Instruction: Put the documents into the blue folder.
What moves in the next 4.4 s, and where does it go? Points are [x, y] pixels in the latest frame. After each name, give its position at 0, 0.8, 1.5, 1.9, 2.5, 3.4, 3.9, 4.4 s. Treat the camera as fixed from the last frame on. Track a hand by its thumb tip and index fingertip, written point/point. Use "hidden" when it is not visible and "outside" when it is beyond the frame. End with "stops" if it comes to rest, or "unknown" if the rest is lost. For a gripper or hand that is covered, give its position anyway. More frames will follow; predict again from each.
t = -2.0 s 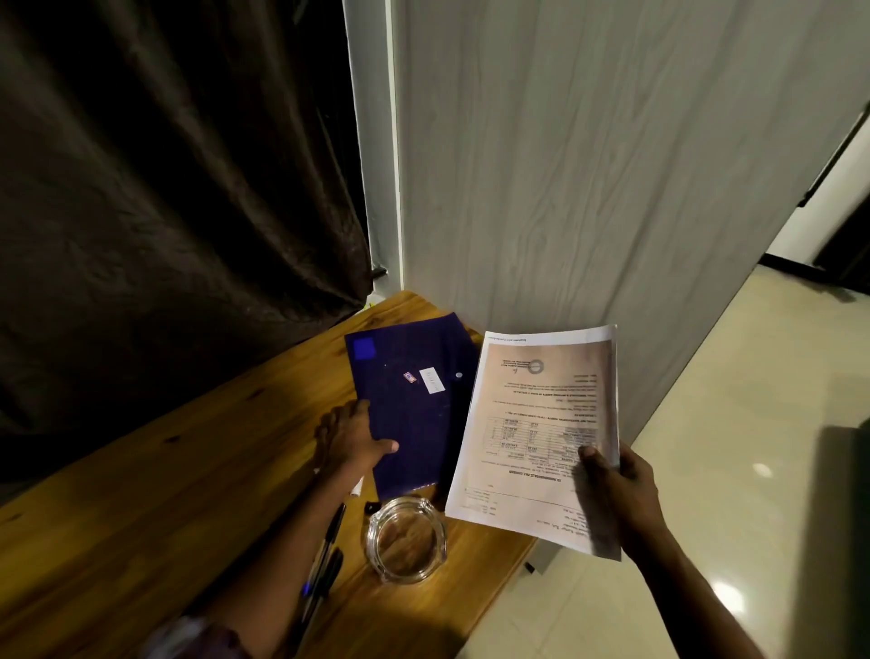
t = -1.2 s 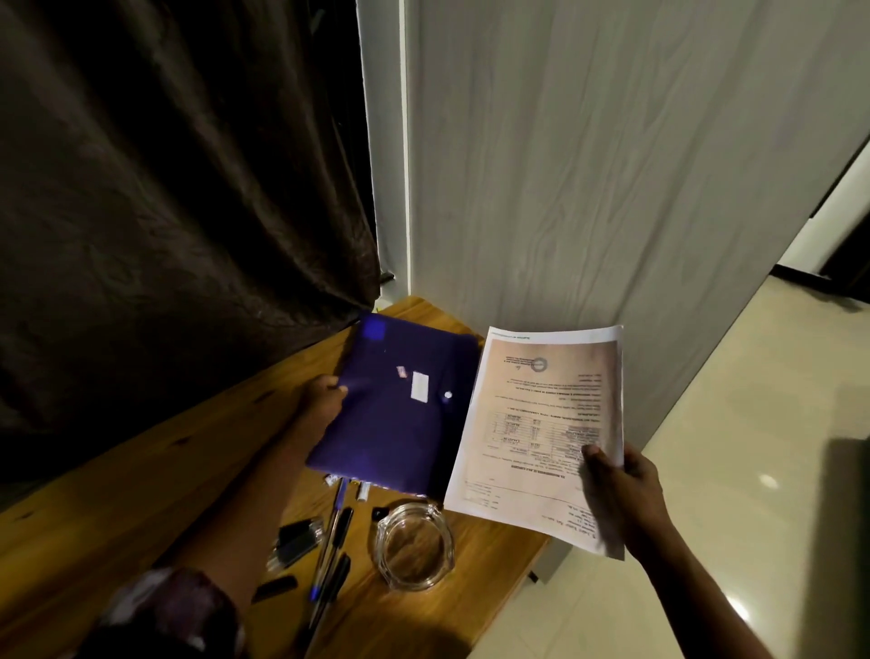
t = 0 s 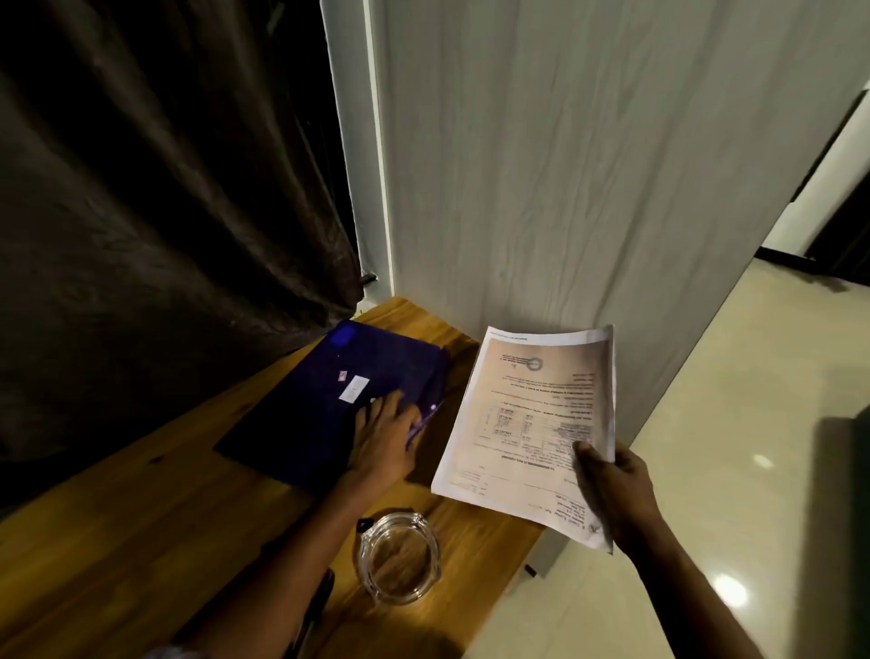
printed paper documents: [530, 429] [490, 459] [467, 437] [446, 442] [455, 414] [437, 427] [435, 427] [442, 413]
blue plastic folder: [340, 405] [341, 409] [330, 410] [332, 411] [345, 412] [337, 410] [347, 411] [361, 403]
left hand: [414, 443]/[418, 422] [409, 446]/[384, 424] [402, 426]/[379, 428] [407, 426]/[380, 429] [410, 418]/[397, 429] [388, 438]/[390, 425] [386, 426]/[401, 414] [402, 417]/[412, 408]
right hand: [581, 446]/[574, 443] [521, 448]/[529, 436] [517, 411]/[514, 391] [496, 403]/[503, 396] [485, 405]/[497, 394] [455, 420]/[467, 414] [444, 426]/[447, 430] [430, 405]/[451, 410]

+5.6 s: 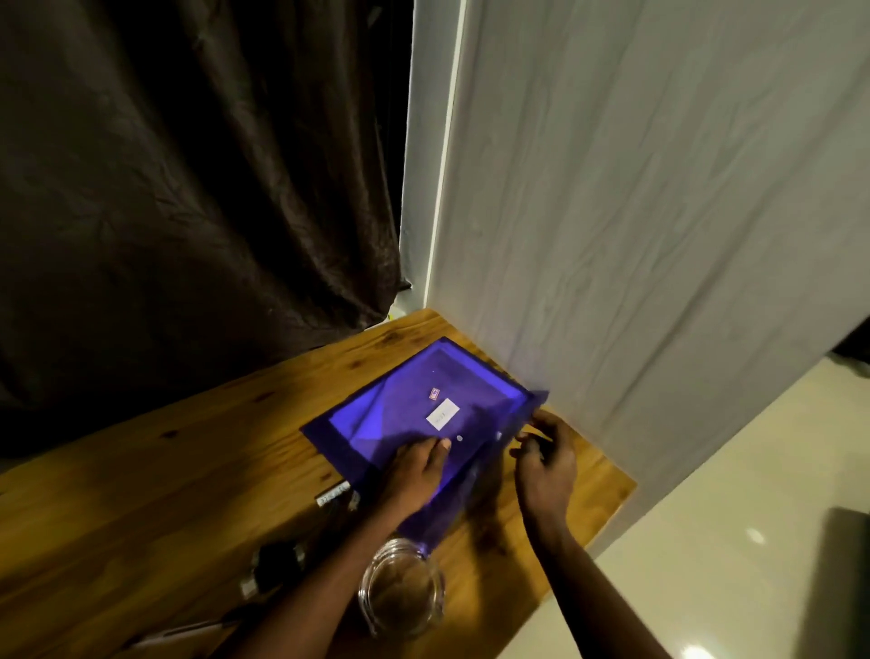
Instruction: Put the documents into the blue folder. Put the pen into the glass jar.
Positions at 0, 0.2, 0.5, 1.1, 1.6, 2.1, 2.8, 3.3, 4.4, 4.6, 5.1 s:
blue plastic folder: [421, 424] [421, 425] [424, 420] [426, 418] [429, 420] [434, 415] stops
round glass jar: [401, 588] [401, 588] [401, 588] [401, 588] [401, 588] [401, 588] [411, 595] [371, 613] [373, 620] [368, 618] [369, 614]
white battery: hidden hidden hidden hidden [365, 519] [365, 519] [365, 519] [362, 525] [364, 640] stops
left hand: [443, 442]/[442, 455] [438, 438]/[442, 449] [444, 468]/[441, 444] [448, 463]/[442, 445] [446, 474]/[435, 445] [451, 485]/[431, 460] [456, 614]/[369, 568] [415, 631]/[319, 608] [416, 637]/[311, 604] [415, 647]/[308, 602] [417, 650]/[306, 596]
right hand: [529, 441]/[527, 418] [486, 460]/[483, 426] [452, 465]/[456, 438] [465, 467]/[459, 433] [465, 489]/[462, 435] [473, 472]/[459, 432] [398, 512]/[367, 507] [366, 526]/[333, 524] [327, 574]/[327, 570] [336, 489]/[326, 490] [339, 491]/[327, 488]

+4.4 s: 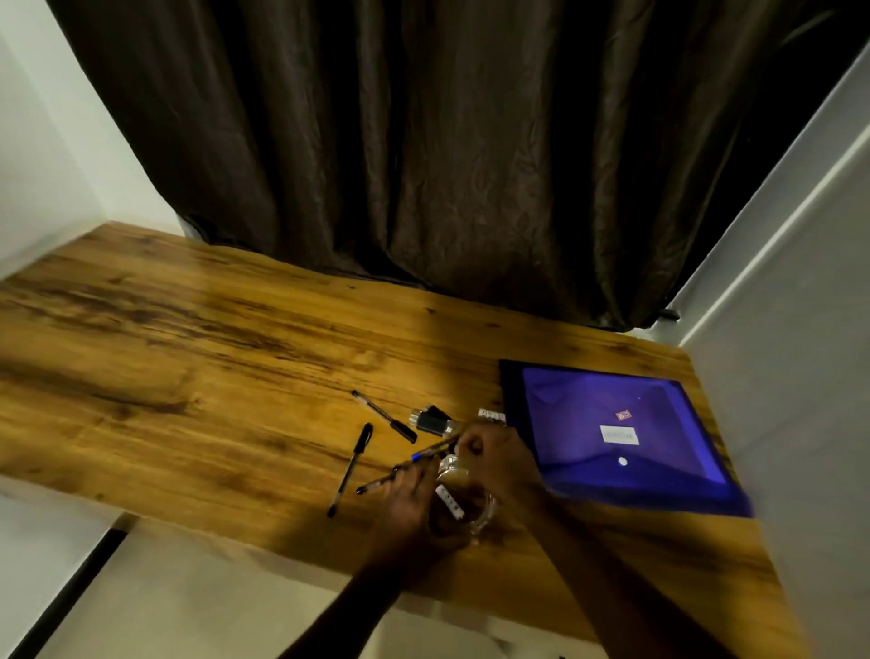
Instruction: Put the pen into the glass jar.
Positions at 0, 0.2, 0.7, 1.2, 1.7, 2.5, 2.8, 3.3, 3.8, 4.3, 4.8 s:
white battery: [491, 414] [488, 416] [485, 412] [467, 444] [458, 491] stops
white battery: [502, 432] [502, 432] [502, 432] [502, 432] [502, 432] [494, 416] [473, 448] [468, 479] [464, 487] stops
right hand: [457, 448]/[458, 448] [497, 409]/[490, 405] [498, 415]/[492, 408] [473, 465]/[476, 455] [466, 484]/[474, 473] [492, 413]/[496, 413] [468, 446]/[471, 442] [461, 467]/[469, 461] [480, 460]/[480, 459] [493, 481]/[478, 456] [464, 481]/[456, 460]

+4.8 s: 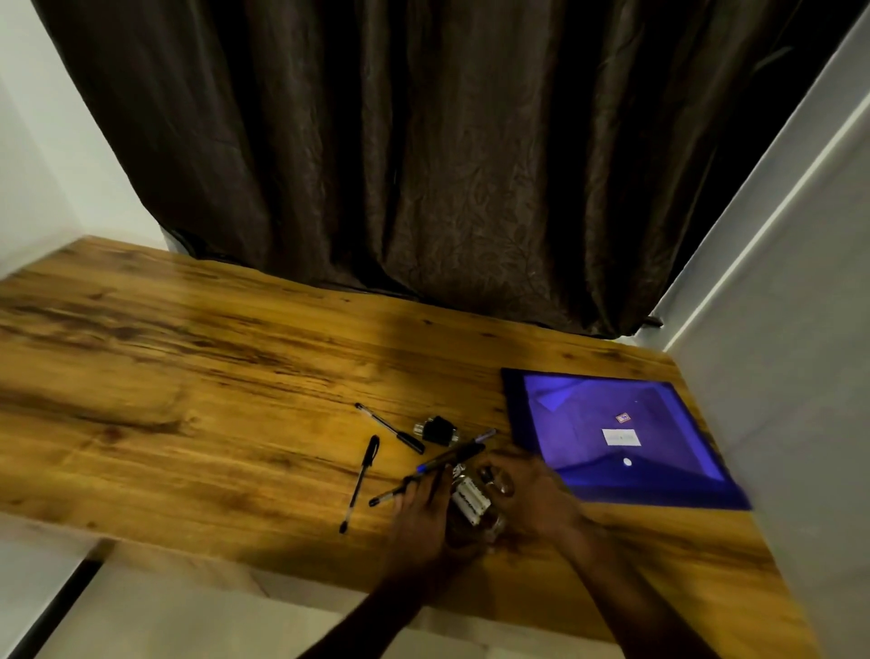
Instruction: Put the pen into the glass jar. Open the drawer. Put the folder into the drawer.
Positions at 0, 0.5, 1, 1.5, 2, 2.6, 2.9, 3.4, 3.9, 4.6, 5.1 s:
wooden drawer: hidden hidden hidden [555, 652] outside outside outside outside outside outside outside
left hand: [497, 541]/[447, 461] [499, 541]/[449, 461] [472, 518]/[445, 477] [374, 579]/[371, 604] [376, 608]/[418, 603] outside outside outside outside [569, 553]/[565, 519] [551, 483]/[559, 466]
right hand: [479, 488]/[469, 467] [507, 484]/[498, 468] [575, 529]/[572, 494] [605, 655]/[587, 606] outside/[580, 612] outside outside outside outside [615, 479]/[617, 502] [593, 470]/[586, 474]

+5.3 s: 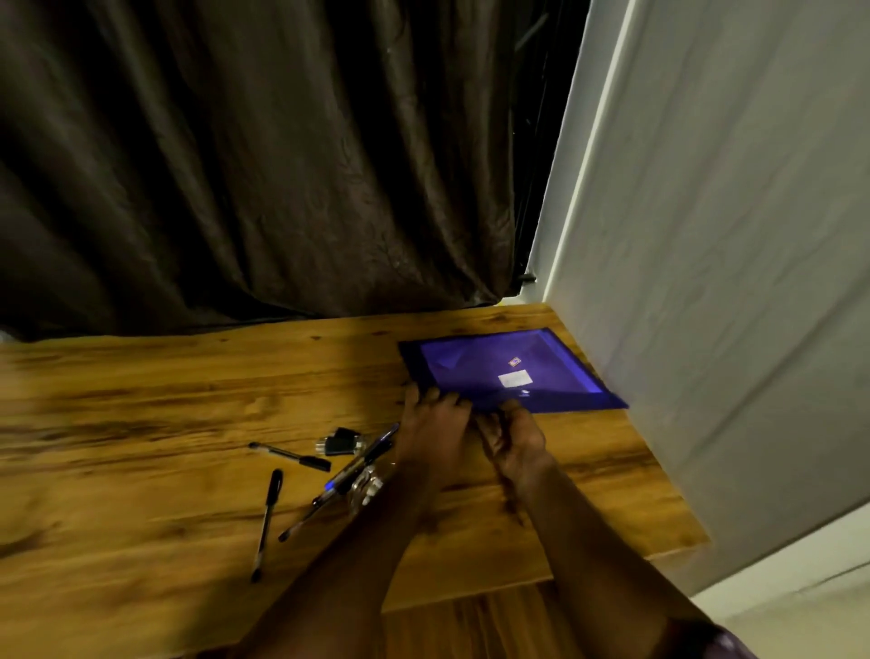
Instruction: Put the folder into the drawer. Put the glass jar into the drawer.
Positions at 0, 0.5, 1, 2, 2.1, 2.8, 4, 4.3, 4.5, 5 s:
blue plastic folder: [508, 372] [463, 387] outside outside outside outside outside stops
round glass jar: [367, 490] [367, 490] [367, 490] [367, 490] [367, 490] [367, 490] [367, 490] [378, 499] [382, 493] [382, 585]
left hand: [456, 428]/[465, 397] [339, 422]/[391, 425] outside/[468, 623] outside outside outside outside outside outside outside
right hand: [494, 404]/[493, 405] [554, 446]/[530, 411] outside outside outside outside [427, 609]/[430, 575] [341, 552]/[388, 461] [347, 543]/[395, 463] [352, 654]/[390, 527]

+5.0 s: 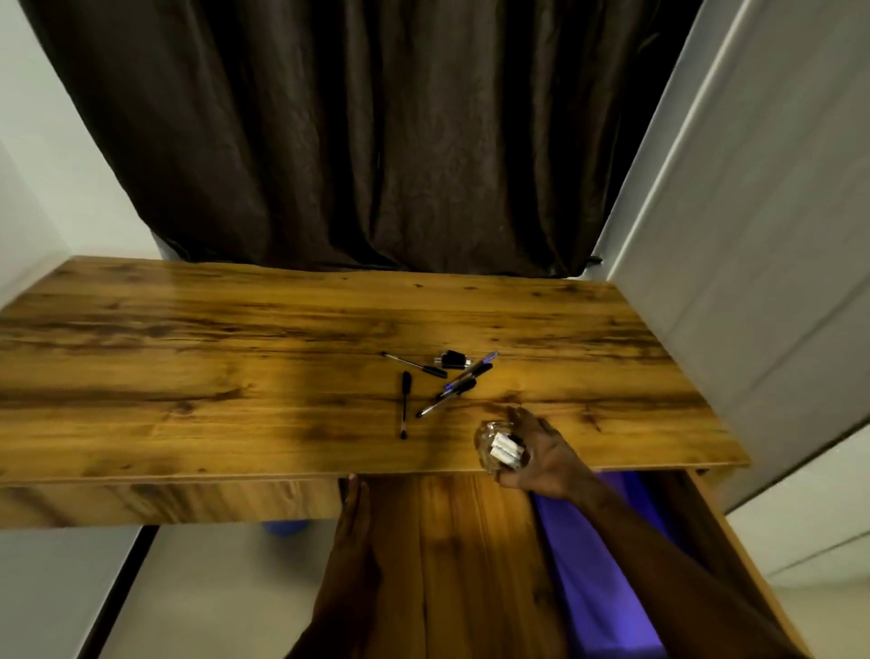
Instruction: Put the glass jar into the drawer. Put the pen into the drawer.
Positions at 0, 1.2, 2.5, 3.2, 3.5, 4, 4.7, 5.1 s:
round glass jar: [503, 447] [493, 495] [488, 487] stops
black capped pen: [405, 404] [405, 404] [396, 406] [403, 613] [380, 616] [369, 613] [367, 606] [367, 606]
left hand: [406, 547]/[386, 486] [391, 539]/[359, 486] [369, 526]/[354, 487] [359, 499]/[334, 469] [355, 502]/[333, 467] [360, 516]/[337, 459] [357, 501]/[332, 457] [353, 535]/[332, 470]
right hand: [492, 479]/[509, 409] [485, 522]/[500, 484] [385, 393]/[399, 366] [392, 585]/[396, 549] [374, 582]/[383, 560] [368, 582]/[371, 551] [458, 392]/[461, 397] [447, 389]/[478, 377]

